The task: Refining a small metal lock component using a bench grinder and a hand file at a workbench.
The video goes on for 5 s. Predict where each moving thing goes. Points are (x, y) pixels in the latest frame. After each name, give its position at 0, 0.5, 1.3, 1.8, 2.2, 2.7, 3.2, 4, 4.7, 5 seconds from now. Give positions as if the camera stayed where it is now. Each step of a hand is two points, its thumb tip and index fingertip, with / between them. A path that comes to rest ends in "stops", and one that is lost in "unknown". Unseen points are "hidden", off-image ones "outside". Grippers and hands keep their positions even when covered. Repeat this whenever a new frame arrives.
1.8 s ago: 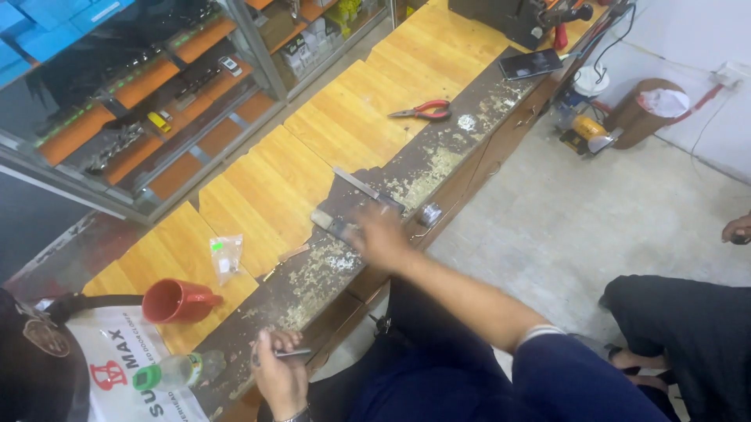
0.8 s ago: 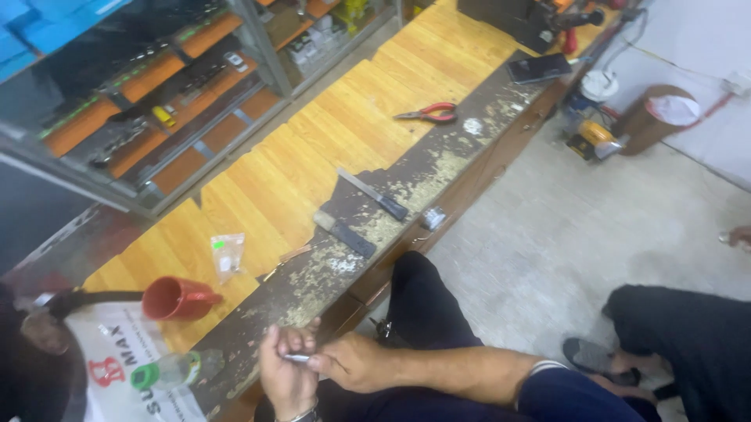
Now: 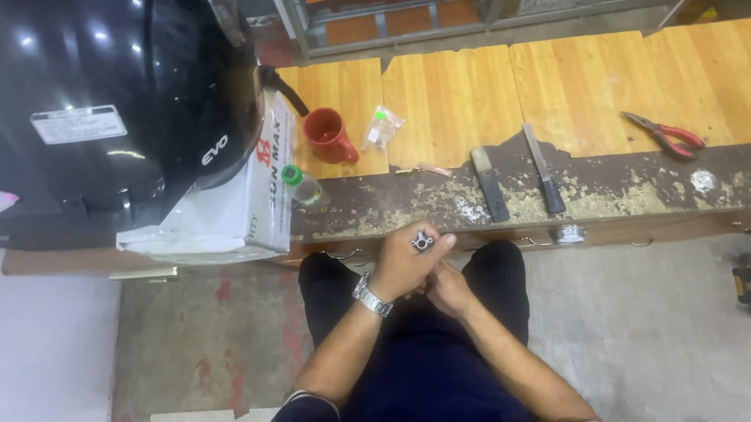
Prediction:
small silver metal lock cylinder: (421, 241) (422, 245) (417, 248) (416, 243) (407, 206) (406, 199) (394, 188) (388, 178) (396, 196) (395, 200)
flat hand file with black handle: (543, 169) (543, 169) (543, 169) (543, 169) (543, 169) (543, 164) (545, 166) (547, 167) (543, 173) (399, 206)
left hand: (453, 237)/(439, 243) (451, 244)/(441, 249) (445, 252)/(440, 258) (443, 236)/(433, 248) (428, 204)/(421, 216) (424, 193)/(410, 191) (415, 186)/(412, 187) (408, 175)/(404, 185) (416, 189)/(409, 200) (419, 192)/(412, 199)
right hand: (425, 253)/(408, 270) (431, 259)/(425, 280) (431, 260)/(410, 247) (450, 255)/(444, 248) (459, 248)/(453, 243) (517, 197)/(526, 184) (549, 188)/(560, 180) (551, 189)/(563, 181) (541, 199)/(549, 190) (413, 239)/(406, 212)

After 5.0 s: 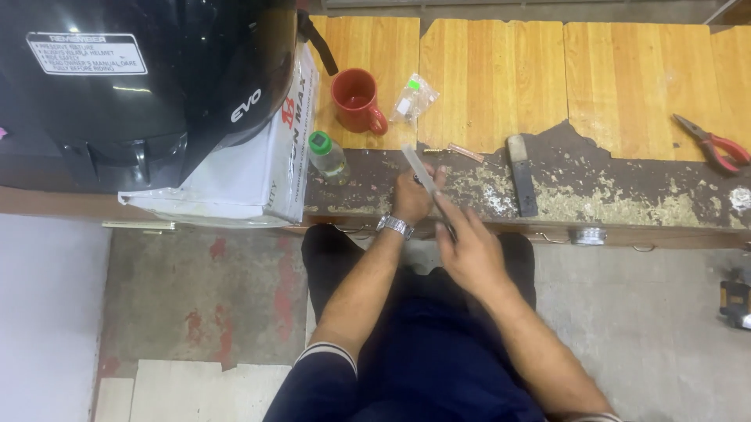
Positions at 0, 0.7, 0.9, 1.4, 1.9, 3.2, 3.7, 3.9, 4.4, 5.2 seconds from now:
small silver metal lock cylinder: (419, 179) (424, 180) (428, 179) (422, 181) (428, 181) (425, 179) (423, 176) (426, 178) (432, 186) (439, 183)
flat hand file with black handle: (431, 189) (414, 177) (415, 177) (419, 160) (418, 179) (471, 180) (493, 186) (488, 172) (476, 161) (474, 158)
right hand: (444, 227)/(440, 197) (431, 219)/(428, 190) (432, 227)/(430, 198) (431, 204)/(428, 177) (431, 221)/(428, 196) (471, 216)/(475, 183) (484, 217)/(495, 188) (476, 204)/(487, 176) (469, 199)/(477, 175) (472, 200)/(478, 179)

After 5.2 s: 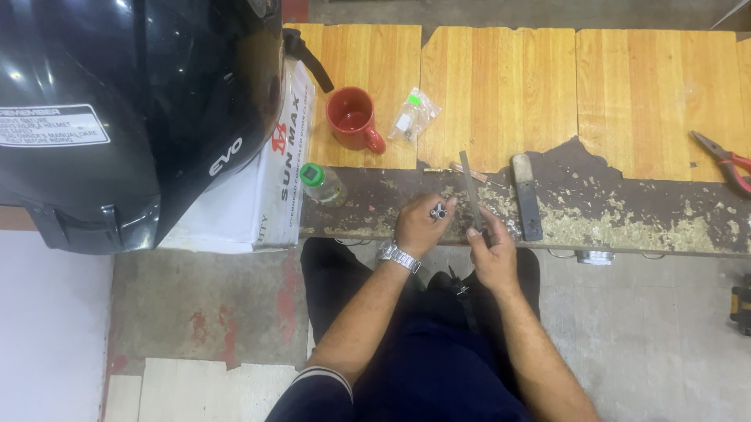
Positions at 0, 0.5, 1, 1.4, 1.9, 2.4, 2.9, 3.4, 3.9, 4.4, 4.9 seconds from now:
small silver metal lock cylinder: (438, 211) (428, 196) (419, 169) (428, 197) (446, 228) (443, 234) (445, 242) (444, 238) (446, 243) (462, 253) (465, 259)
flat hand file with black handle: (473, 197) (479, 192) (478, 196) (491, 227) (480, 256) (474, 260) (475, 261) (474, 258) (476, 253) (479, 242) (479, 236)
left hand: (454, 200)/(444, 210) (447, 191)/(441, 203) (439, 179)/(434, 181) (453, 198)/(450, 210) (471, 222)/(469, 245) (467, 233)/(463, 243) (474, 246)/(467, 250) (470, 239)/(465, 249) (477, 261)/(470, 245) (480, 294)/(485, 254) (484, 303)/(489, 264)
right hand: (473, 229)/(479, 206) (475, 228)/(482, 207) (475, 230)/(481, 210) (466, 235)/(461, 235) (462, 255)/(443, 284) (457, 262)/(438, 292) (454, 266)/(438, 292) (454, 268)/(437, 290) (459, 262)/(443, 290) (469, 253)/(450, 280) (461, 251)/(433, 271)

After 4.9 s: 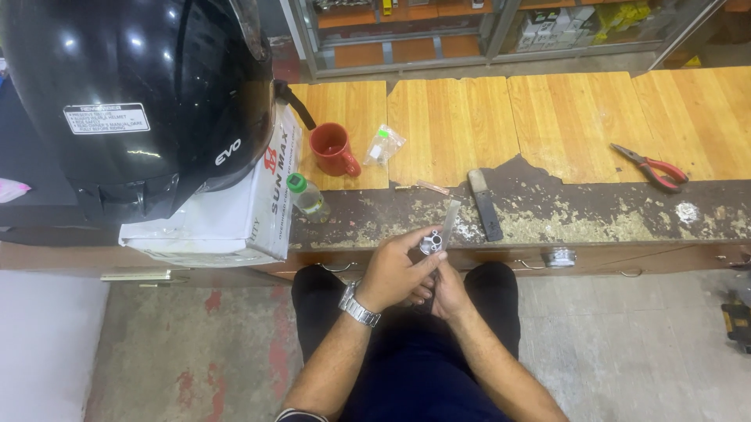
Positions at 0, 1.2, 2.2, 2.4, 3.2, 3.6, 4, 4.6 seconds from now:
small silver metal lock cylinder: (432, 243) (404, 248) (399, 250) (408, 235) (417, 204) (403, 207) (409, 212) (407, 214)
flat hand file with black handle: (447, 232) (452, 252) (444, 251) (444, 247) (446, 213) (430, 219) (432, 219) (419, 222)
left hand: (444, 262)/(445, 230) (410, 257)/(417, 229) (386, 245)/(387, 229) (416, 249)/(410, 222) (422, 218)/(418, 214) (416, 216)/(412, 200) (427, 213)/(420, 207) (424, 212)/(419, 213)
right hand: (434, 247)/(411, 268) (433, 259)/(425, 278) (424, 262)/(417, 279) (430, 252)/(419, 271) (446, 240)/(447, 210) (436, 243)/(435, 214) (437, 244)/(436, 218) (425, 245)/(421, 222)

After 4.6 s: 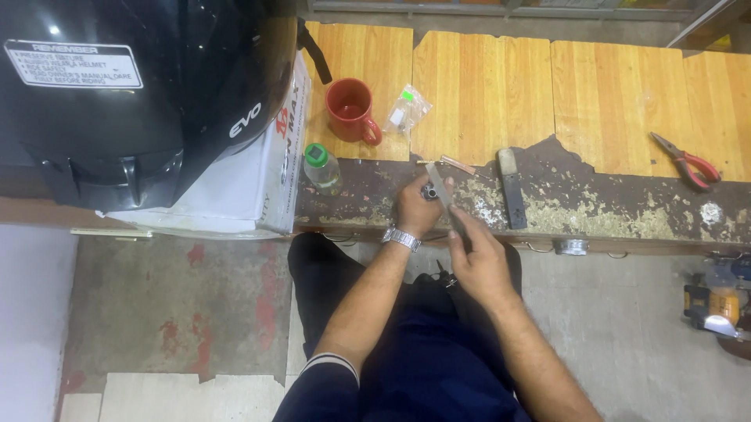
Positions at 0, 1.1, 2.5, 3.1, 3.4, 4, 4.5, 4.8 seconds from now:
flat hand file with black handle: (448, 205) (430, 194) (434, 191) (435, 192) (439, 194) (440, 217) (451, 253) (493, 248)
left hand: (449, 191)/(442, 191) (443, 182)/(437, 185) (444, 181)/(438, 183) (441, 180)/(436, 187) (450, 181)/(441, 189) (445, 177)/(437, 183) (438, 172)/(437, 185) (442, 178)/(438, 191)
right hand: (453, 231)/(451, 206) (434, 225)/(430, 196) (435, 222)/(435, 196) (435, 222)/(435, 192) (440, 226)/(440, 195) (442, 245)/(441, 212) (456, 290)/(457, 254) (489, 276)/(497, 240)

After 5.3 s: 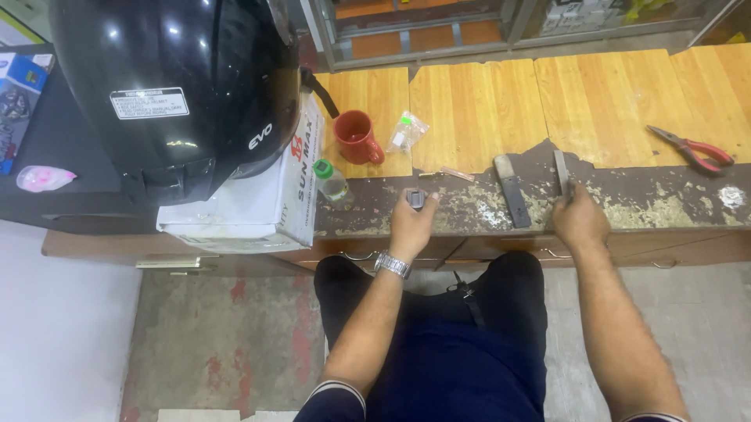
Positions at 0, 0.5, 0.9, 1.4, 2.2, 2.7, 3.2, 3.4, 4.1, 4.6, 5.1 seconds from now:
small silver metal lock cylinder: (415, 199) (441, 206) (445, 233) (461, 247) (444, 266) (449, 255) (453, 262) (435, 251) (436, 257) (432, 245) (430, 248)
left hand: (437, 198)/(428, 200) (461, 199)/(463, 207) (488, 230)/(475, 253) (489, 243)/(474, 256) (480, 261)/(478, 283) (473, 239)/(459, 253) (480, 248)/(465, 262) (473, 249)/(458, 271) (468, 258)/(464, 284) (457, 251)/(459, 253) (462, 241)/(464, 260)
right hand: (559, 203)/(568, 185) (456, 228)/(450, 226) (467, 249)/(468, 282) (445, 270)/(430, 255) (453, 276)/(446, 301) (455, 239)/(428, 253) (442, 261)/(433, 256) (456, 266)/(441, 284) (456, 271)/(437, 256) (450, 265)/(439, 276) (446, 264)/(437, 298)

